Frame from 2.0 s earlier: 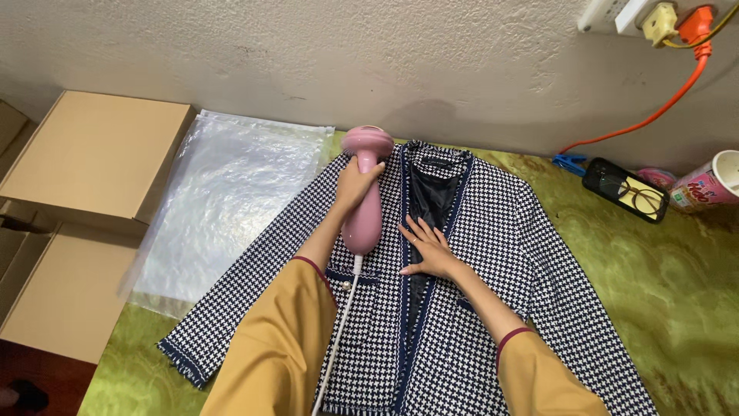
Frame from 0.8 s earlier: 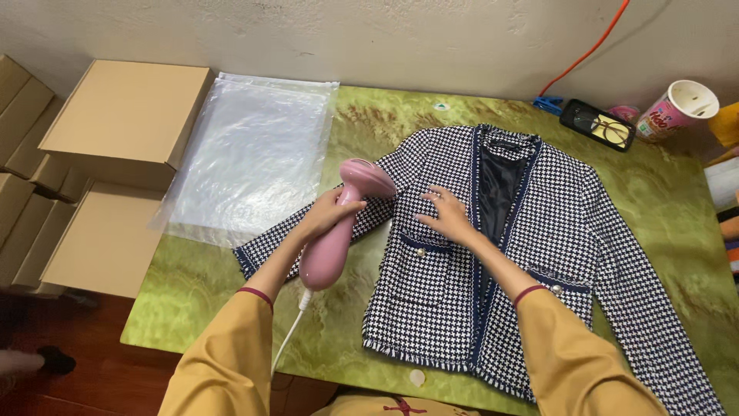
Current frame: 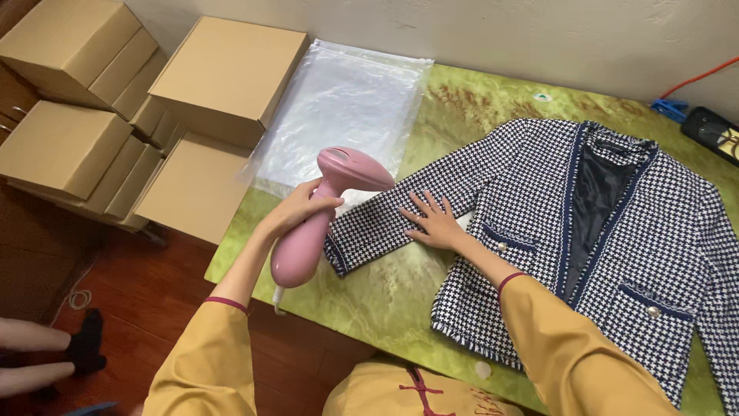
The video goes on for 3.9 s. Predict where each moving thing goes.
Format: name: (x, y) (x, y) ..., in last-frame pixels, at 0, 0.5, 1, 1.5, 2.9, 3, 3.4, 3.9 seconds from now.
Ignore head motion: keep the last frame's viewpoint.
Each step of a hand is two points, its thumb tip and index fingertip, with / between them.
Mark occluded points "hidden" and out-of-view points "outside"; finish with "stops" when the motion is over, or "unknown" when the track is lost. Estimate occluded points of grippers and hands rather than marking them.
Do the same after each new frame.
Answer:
pink handheld garment steamer: (319, 214) (362, 210) (454, 184) (474, 166) (422, 189) (427, 192) (397, 206) (390, 205)
left hand: (340, 202)/(340, 191) (389, 199)/(389, 190) (486, 171)/(471, 166) (513, 146)/(486, 134) (454, 183)/(445, 175) (463, 184)/(451, 177) (430, 203)/(421, 195) (423, 208)/(420, 198)
right hand: (404, 232)/(398, 211) (482, 206)/(491, 187) (498, 203)/(510, 182) (499, 202)/(512, 179) (498, 201)/(511, 180) (497, 203)/(511, 182) (486, 181)/(502, 170) (465, 188)/(480, 171)

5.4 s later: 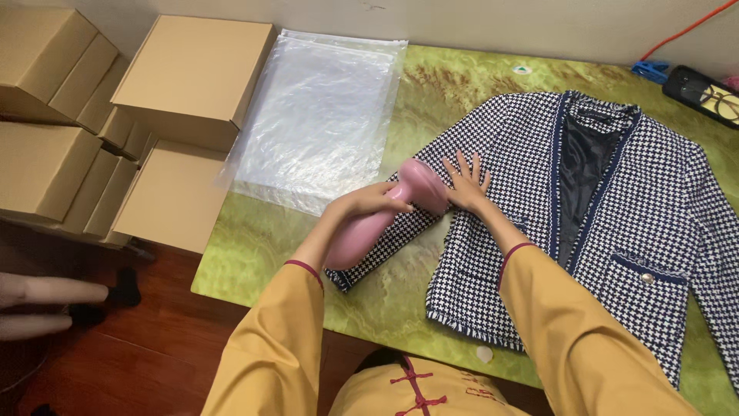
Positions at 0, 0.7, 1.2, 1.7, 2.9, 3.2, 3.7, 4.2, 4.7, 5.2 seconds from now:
pink handheld garment steamer: (381, 215) (342, 234) (326, 245) (290, 271) (260, 291) (316, 242) (483, 229) (721, 317) outside outside
left hand: (412, 207)/(410, 196) (369, 229)/(374, 215) (357, 239)/(361, 225) (319, 269)/(319, 257) (287, 291)/(291, 279) (342, 237)/(342, 214) (521, 185)/(500, 189) outside/(694, 265) (673, 274)/(657, 234) (647, 264)/(603, 224)
right hand: (436, 181)/(441, 157) (407, 192)/(417, 169) (402, 192)/(416, 171) (395, 198)/(409, 176) (357, 240)/(372, 202) (390, 220)/(386, 207) (515, 186)/(470, 189) (708, 297)/(663, 272) outside outside

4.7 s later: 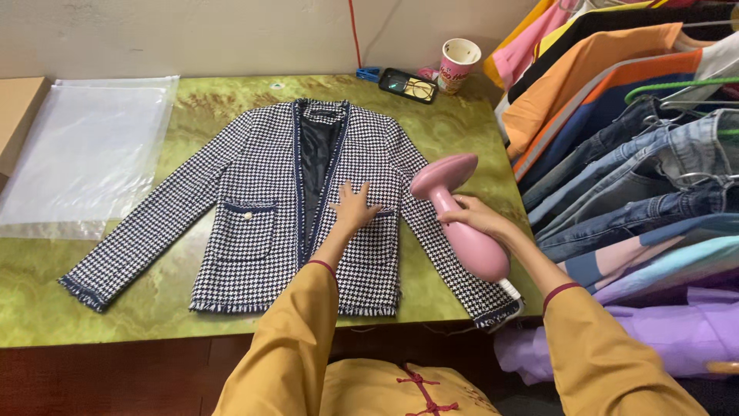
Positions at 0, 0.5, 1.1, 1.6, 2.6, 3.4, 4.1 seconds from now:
pink handheld garment steamer: (457, 218) (484, 204) (481, 203) (481, 196) (477, 189) stops
navy and white houndstooth jacket: (309, 206) (309, 206) (309, 206) (309, 206) (309, 206) (266, 176) (254, 204)
left hand: (382, 207)/(368, 182) (362, 204)/(334, 184) (335, 198)/(308, 179) (318, 194)/(300, 181) (223, 120)/(211, 105) (240, 101)/(236, 109) (259, 124)/(271, 135)
right hand: (437, 220)/(439, 205) (465, 207)/(471, 189) (464, 206)/(476, 188) (424, 190)/(452, 163) (328, 146)/(333, 136) (306, 102)/(326, 83) (271, 142)/(274, 138)

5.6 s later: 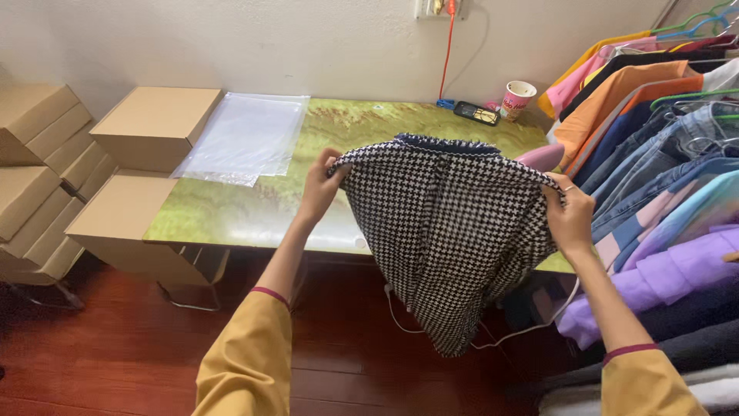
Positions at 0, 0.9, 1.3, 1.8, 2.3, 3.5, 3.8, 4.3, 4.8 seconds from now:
navy and white houndstooth jacket: (445, 231) (341, 323) (375, 252) (399, 197) (393, 163) stops
left hand: (350, 168)/(346, 161) (240, 243)/(251, 233) (295, 183)/(300, 177) (339, 138)/(335, 137) (350, 93)/(347, 93) (370, 164)/(360, 157) (363, 170)/(356, 163) (339, 177)/(326, 172) (332, 178)/(327, 174)
right hand: (544, 183)/(541, 175) (480, 247)/(470, 238) (483, 193)/(475, 185) (474, 143)/(468, 137) (452, 102)/(449, 97) (417, 164)/(418, 153) (434, 160)/(442, 152) (449, 180)/(463, 176) (457, 174)/(467, 172)

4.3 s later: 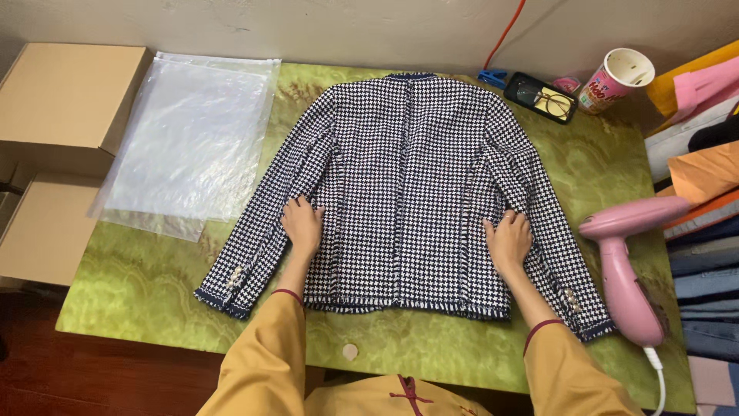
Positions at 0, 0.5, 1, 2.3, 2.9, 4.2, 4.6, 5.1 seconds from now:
navy and white houndstooth jacket: (403, 194) (402, 194) (401, 198) (400, 196) (399, 193) (386, 199) (390, 192) (392, 195)
left hand: (324, 210)/(305, 203) (314, 209)/(307, 204) (380, 163)/(376, 144) (276, 179)/(266, 171) (237, 209)/(229, 206) (353, 221)/(351, 192) (369, 223)/(363, 199) (429, 222)/(412, 195)
right hand: (484, 223)/(506, 218) (498, 221)/(513, 215) (388, 167)/(393, 151) (396, 182)/(396, 164) (335, 207)/(340, 186) (420, 223)/(428, 208) (503, 227)/(518, 213) (492, 213)/(499, 195)

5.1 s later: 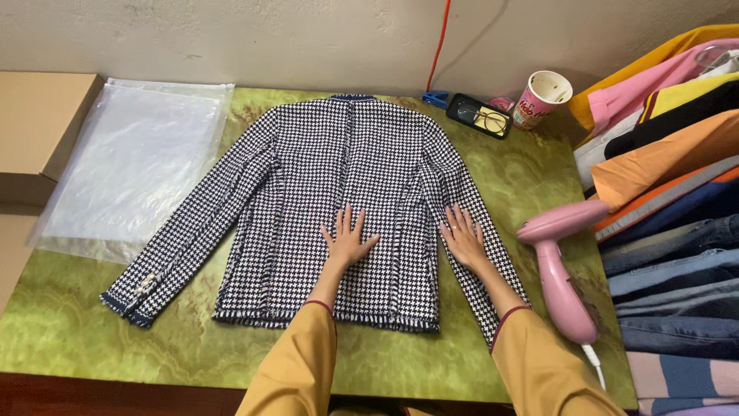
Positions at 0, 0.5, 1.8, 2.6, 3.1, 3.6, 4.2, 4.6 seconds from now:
pink handheld garment steamer: (554, 272) (554, 272) (554, 272) (554, 272) (547, 263) (587, 293) (581, 353) (567, 328)
left hand: (380, 236)/(363, 211) (380, 237)/(363, 212) (377, 236)/(364, 212) (368, 240)/(362, 221) (405, 261)/(393, 245) (505, 319)/(462, 279) (498, 317)/(453, 275) (503, 316)/(453, 275)
right hand: (440, 224)/(447, 208) (431, 192)/(436, 180) (462, 203)/(478, 193) (537, 304)/(563, 289) (532, 283)/(564, 270) (583, 307)/(586, 290) (585, 366)/(569, 350) (572, 338)/(557, 323)

